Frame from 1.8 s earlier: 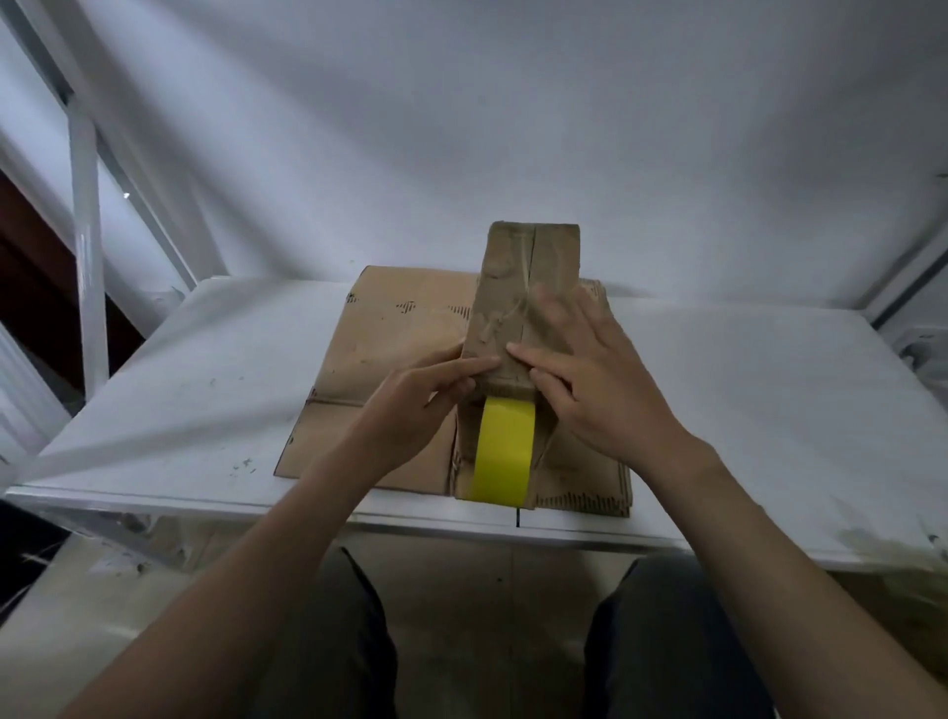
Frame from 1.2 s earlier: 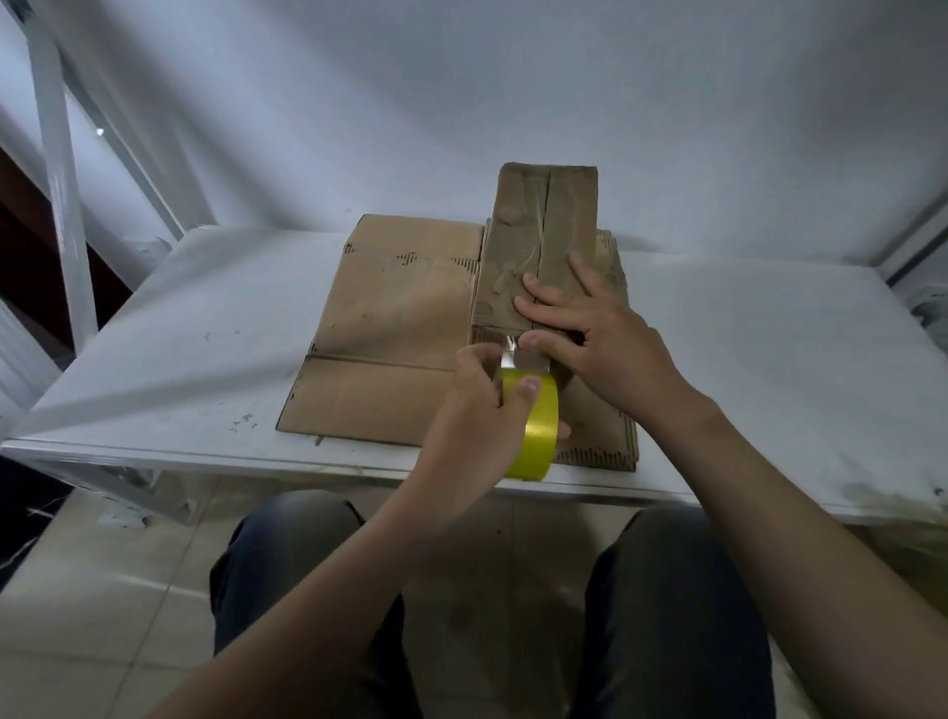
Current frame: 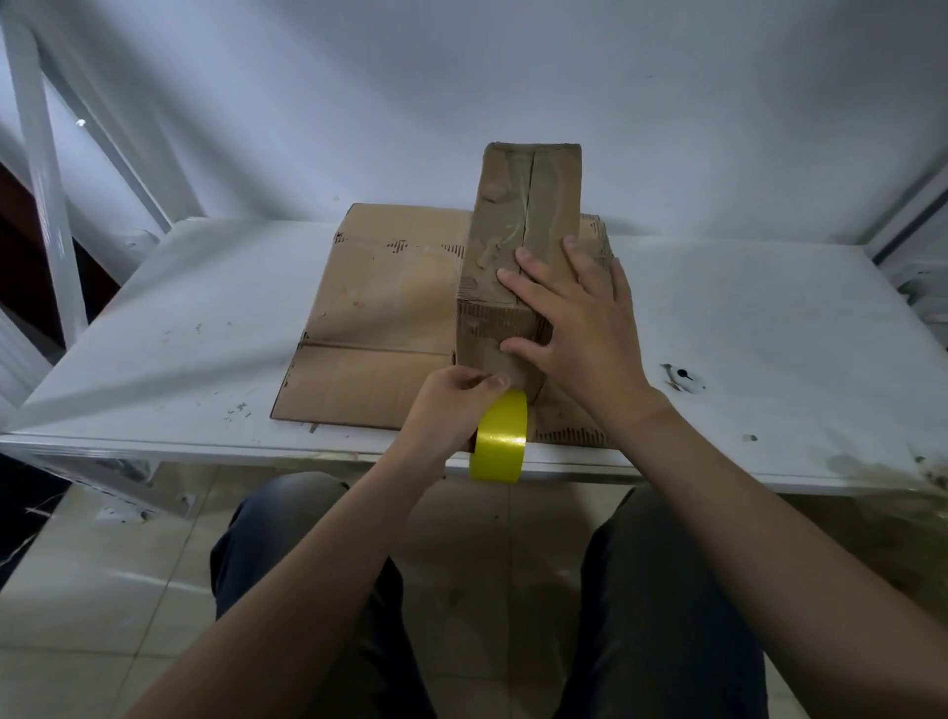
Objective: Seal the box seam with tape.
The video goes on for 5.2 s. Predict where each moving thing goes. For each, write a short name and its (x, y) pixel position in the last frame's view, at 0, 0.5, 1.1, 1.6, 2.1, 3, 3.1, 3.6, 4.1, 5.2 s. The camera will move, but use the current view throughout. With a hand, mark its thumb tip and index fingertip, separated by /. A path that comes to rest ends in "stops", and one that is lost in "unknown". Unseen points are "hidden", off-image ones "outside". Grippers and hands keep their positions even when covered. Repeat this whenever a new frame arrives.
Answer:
yellow tape roll: (499, 437) (515, 429) (511, 426) (510, 429) (507, 437) (509, 451) (509, 450) (505, 445) (498, 442) (500, 409)
small white box cutter: (683, 378) (676, 389) (671, 397) (585, 341) (521, 371) (584, 373) (629, 357) (663, 415) hidden (668, 419)
left hand: (505, 369)/(515, 384) (502, 383)/(509, 380) (503, 373)/(502, 368) (499, 373)/(509, 379) (503, 375)/(522, 382) (516, 395)/(526, 403) (513, 397)/(525, 402) (513, 388)/(521, 394) (497, 388)/(516, 392) (458, 353)/(492, 365)
right hand: (504, 346)/(509, 269) (675, 373)/(670, 359) (664, 403)/(674, 394) (563, 348)/(560, 326) (513, 375)/(526, 364) (572, 375)/(581, 369) (614, 361)/(624, 355) (654, 409)/(665, 416) (537, 286)/(526, 256) (466, 445)/(506, 343)

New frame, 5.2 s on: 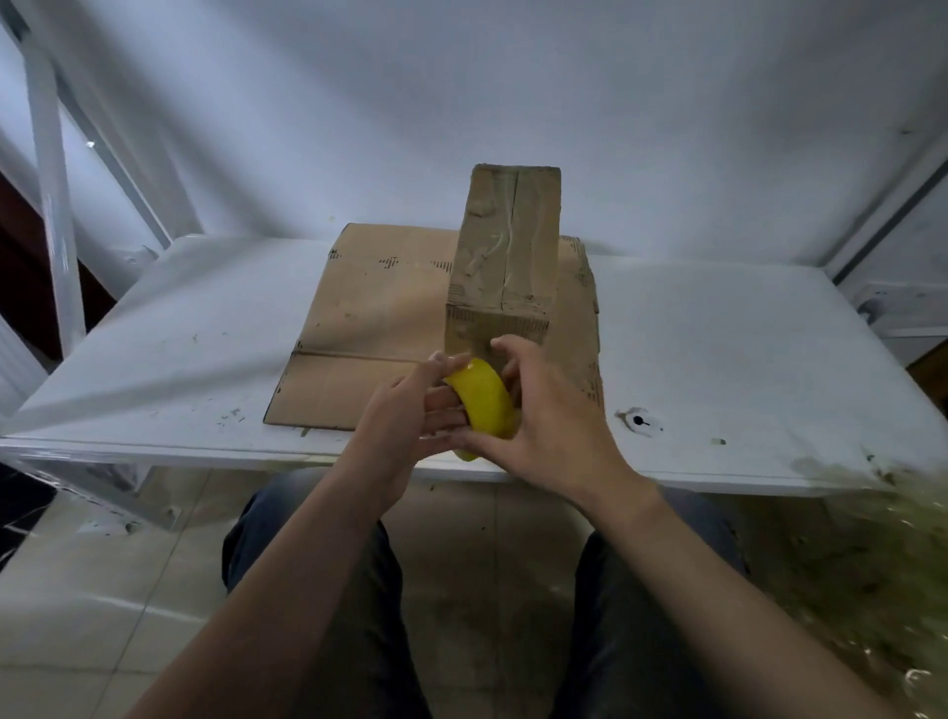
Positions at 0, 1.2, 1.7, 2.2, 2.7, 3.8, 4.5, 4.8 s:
brown cardboard box: (504, 282) (504, 282) (504, 282) (504, 282) (502, 274) (500, 278) (479, 263) (476, 263)
yellow tape roll: (481, 405) (614, 340) (608, 329) (568, 326) hidden hidden (504, 339) (509, 340)
left hand: (443, 352)/(473, 364) (390, 291)/(388, 300) (415, 296)/(415, 299) (432, 292)/(439, 294) (497, 289)/(464, 294) (463, 310)/(462, 297) (485, 317)/(413, 234) (474, 316)/(408, 243)
right hand: (449, 436)/(486, 344) (602, 378)/(584, 348) (588, 357)/(578, 338) (545, 341)/(542, 314) (514, 290)/(553, 325) (512, 317)/(555, 322) (479, 365)/(479, 311) (487, 361)/(489, 308)

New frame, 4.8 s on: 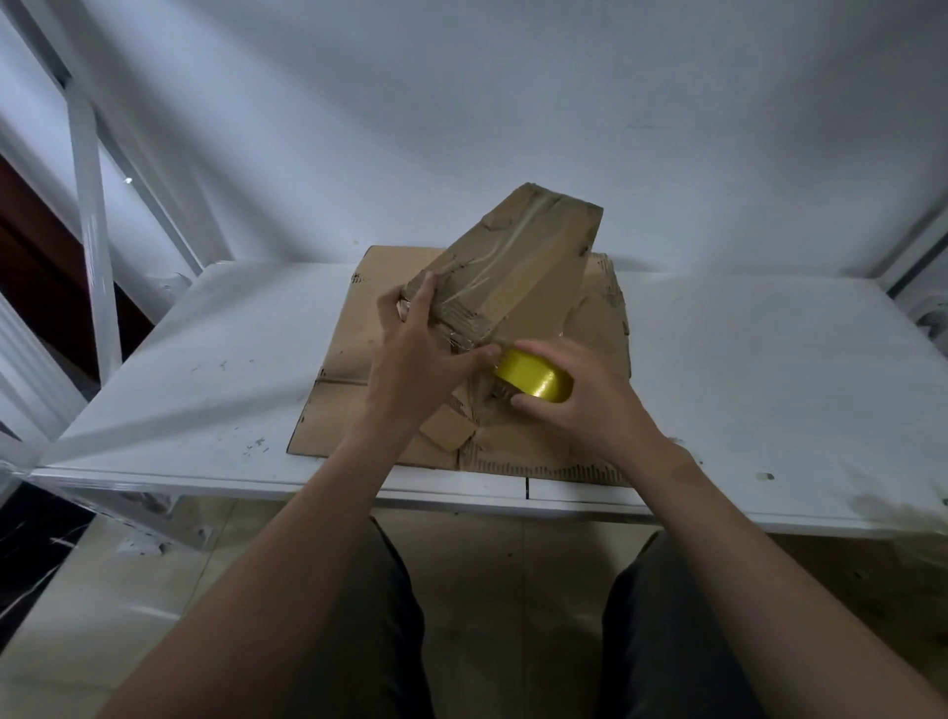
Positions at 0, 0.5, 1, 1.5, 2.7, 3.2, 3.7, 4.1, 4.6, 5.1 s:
brown cardboard box: (499, 293) (533, 286) (581, 229) (512, 298) (521, 290) stops
yellow tape roll: (535, 375) (534, 404) (520, 322) (507, 344) (522, 358) (524, 363) (519, 362) (508, 371) (488, 397) (511, 399)
small white box cutter: (677, 456) (677, 456) (677, 456) (677, 456) (677, 456) (679, 436) (562, 358) (557, 357) (618, 364) (669, 450)
left hand: (498, 352)/(429, 274) (534, 346)/(462, 247) (518, 208)/(469, 162) (528, 342)/(513, 307) (534, 324)/(533, 328) (536, 322)/(534, 326) (521, 330)/(527, 331) (509, 333)/(521, 338) (498, 339)/(509, 347) (513, 350)/(518, 343)
right hand: (512, 398)/(514, 342) (506, 358)/(515, 197) (536, 243)/(574, 92) (548, 327)/(574, 256) (677, 382)/(679, 346) (658, 440)/(677, 432) (538, 354)/(545, 345) (539, 358)/(556, 362) (598, 358)/(604, 346) (660, 441)/(673, 455)

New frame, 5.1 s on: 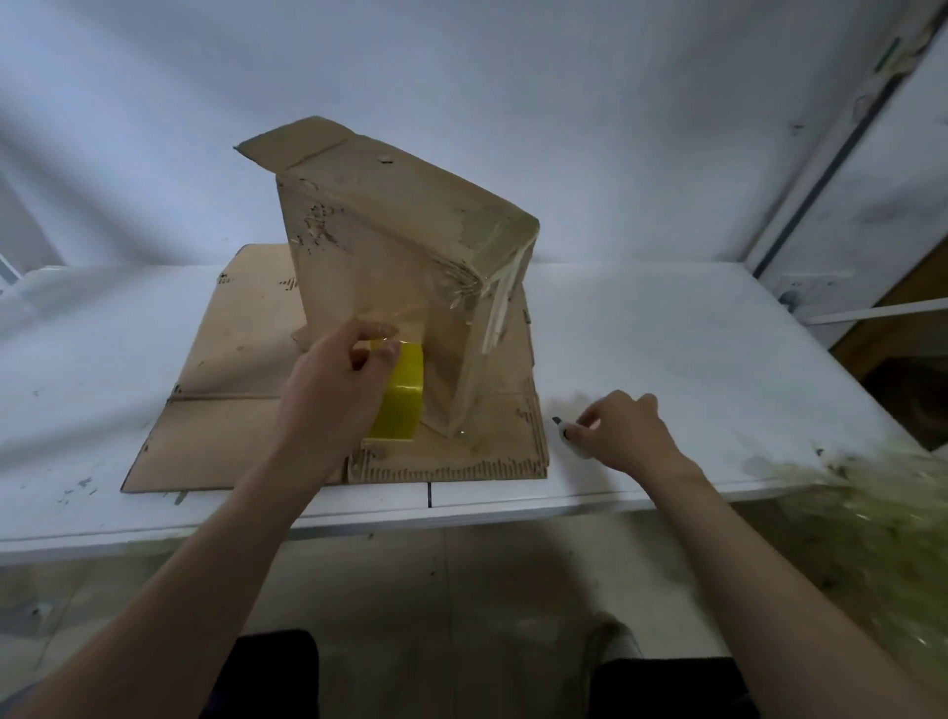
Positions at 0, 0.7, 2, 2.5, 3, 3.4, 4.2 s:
brown cardboard box: (403, 270) (413, 273) (425, 246) (419, 277) (393, 268) (396, 282) (374, 313)
yellow tape roll: (391, 390) (346, 364) (260, 242) (280, 261) (282, 283) (252, 274) (257, 339)
left hand: (389, 334)/(395, 325) (330, 309)/(327, 298) (331, 246)/(240, 188) (341, 270)/(274, 218) (334, 286)/(274, 244) (305, 256)/(241, 218) (299, 291)/(243, 269)
right hand: (565, 425)/(579, 439) (438, 271)/(461, 234) (478, 249)/(474, 180) (466, 305)/(457, 263) (432, 310)/(418, 264) (431, 295)/(415, 251) (403, 317)/(381, 280)

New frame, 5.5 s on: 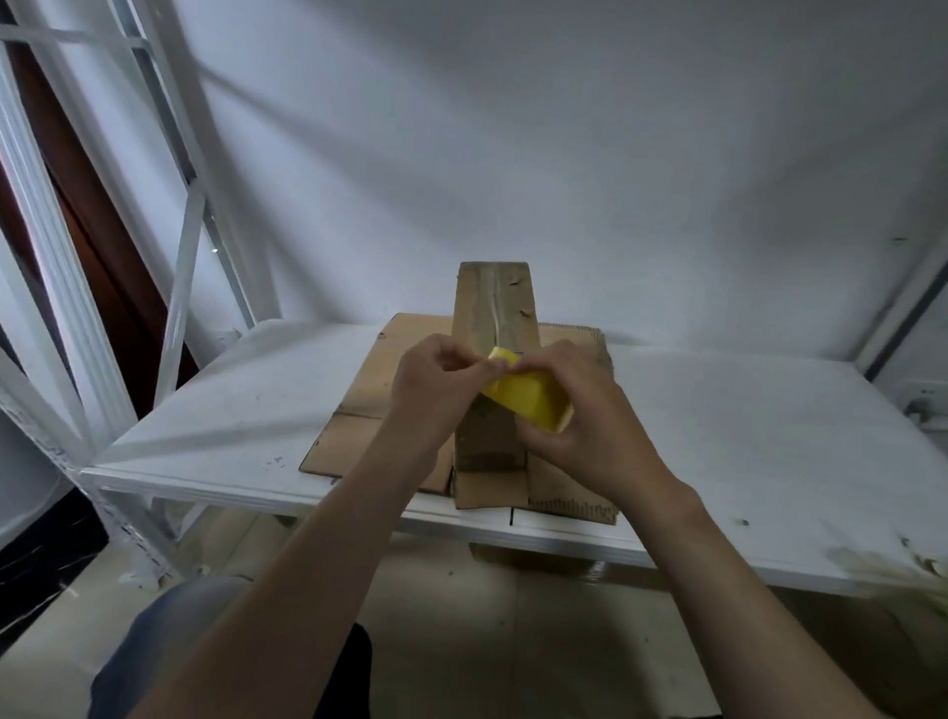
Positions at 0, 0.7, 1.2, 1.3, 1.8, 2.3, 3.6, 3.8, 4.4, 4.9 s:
yellow tape roll: (527, 390) (562, 382) (595, 377) (595, 369) (569, 367) (558, 366) (556, 373) (552, 372) (548, 368) (543, 369)
left hand: (502, 356)/(488, 355) (454, 342)/(452, 336) (431, 346)/(430, 340) (433, 347)/(432, 341) (431, 352)/(436, 349) (431, 338)/(444, 340) (469, 338)/(438, 319) (476, 336)/(449, 331) (485, 352)/(482, 353) (443, 357)/(462, 348)
right hand: (511, 425)/(511, 369) (561, 415)/(535, 376) (595, 398)/(571, 372) (594, 396)/(569, 367) (566, 383)/(546, 363) (552, 374)/(535, 357) (557, 382)/(532, 356) (541, 381)/(520, 342) (509, 363)/(524, 353) (508, 373)/(514, 350)

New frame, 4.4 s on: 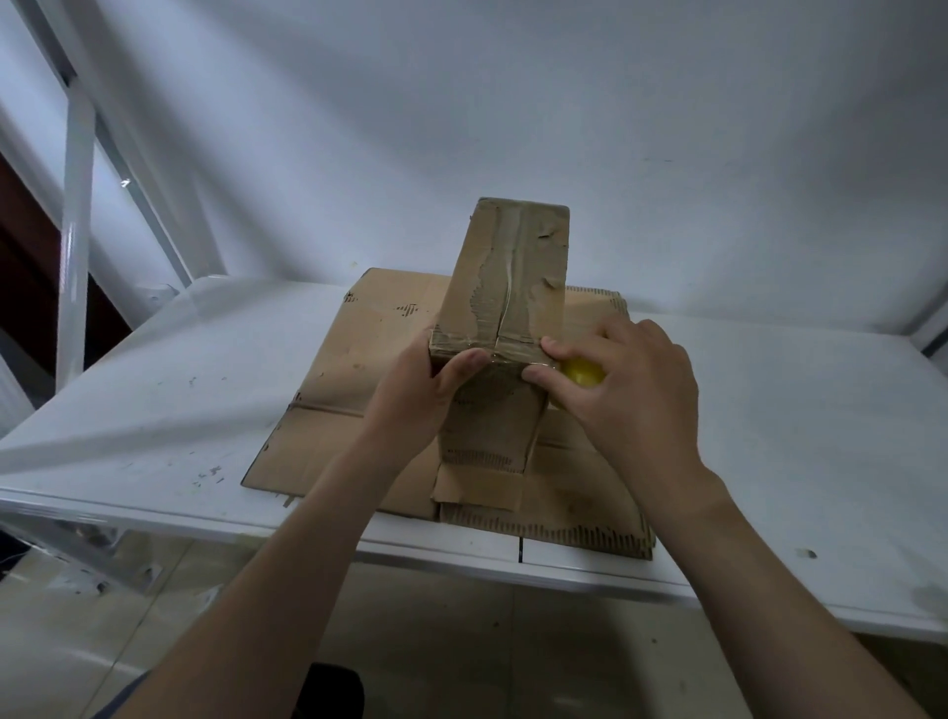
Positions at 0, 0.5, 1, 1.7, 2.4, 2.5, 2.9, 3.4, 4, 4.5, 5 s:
brown cardboard box: (501, 334) (496, 332) (486, 317) (480, 314) (578, 345) (577, 311) (625, 204) (549, 342) (516, 330) (518, 320) (518, 320)
yellow tape roll: (584, 371) (577, 372) (550, 386) (531, 383) (563, 497) (571, 456) (555, 309) (560, 388) (503, 401) (514, 402) (518, 394)
left hand: (493, 348)/(485, 341) (431, 352)/(457, 336) (507, 355)/(441, 295) (503, 374)/(437, 297) (593, 427)/(556, 254) (582, 387)/(524, 244) (598, 349)/(559, 276) (597, 385)/(592, 312) (529, 372)/(530, 364) (532, 365)/(526, 372) (535, 356)/(530, 362)
right hand: (529, 365)/(547, 345) (527, 377)/(533, 341) (525, 416)/(545, 346) (488, 406)/(512, 346) (564, 425)/(567, 264) (576, 386)/(602, 241) (643, 296)/(762, 177) (599, 359)/(667, 286) (580, 338)/(633, 280) (683, 431)/(689, 399) (678, 503)/(690, 501)

